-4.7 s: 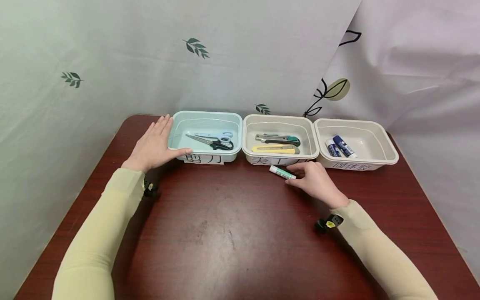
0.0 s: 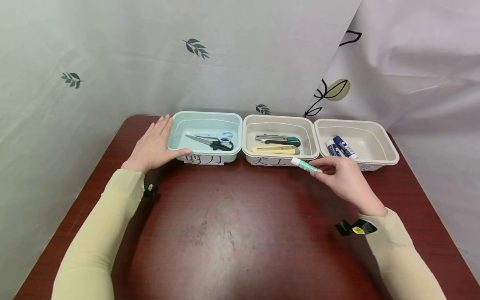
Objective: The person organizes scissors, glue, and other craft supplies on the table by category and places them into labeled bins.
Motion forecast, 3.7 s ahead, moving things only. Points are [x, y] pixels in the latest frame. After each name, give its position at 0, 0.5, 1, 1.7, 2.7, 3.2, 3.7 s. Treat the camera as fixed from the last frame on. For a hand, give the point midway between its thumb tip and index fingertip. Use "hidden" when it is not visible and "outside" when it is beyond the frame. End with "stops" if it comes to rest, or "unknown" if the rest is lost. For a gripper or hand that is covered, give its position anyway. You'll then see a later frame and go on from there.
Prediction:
green and white glue stick: [306, 166] [317, 160] [332, 155] [349, 146] [367, 136] [362, 149] [362, 149]
right hand: [310, 170] [321, 164] [336, 158] [355, 150] [372, 139] [374, 136] unknown

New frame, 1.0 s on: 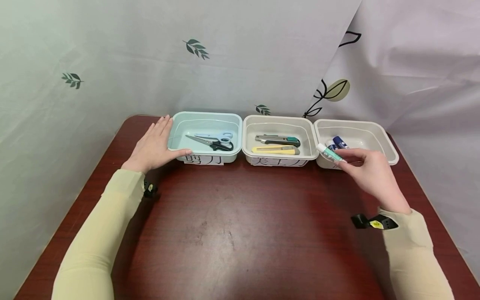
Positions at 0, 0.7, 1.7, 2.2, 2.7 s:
green and white glue stick: [331, 155] [349, 146] [366, 136] [362, 150] [362, 150]
right hand: [335, 158] [355, 150] [372, 139] [374, 136] unknown

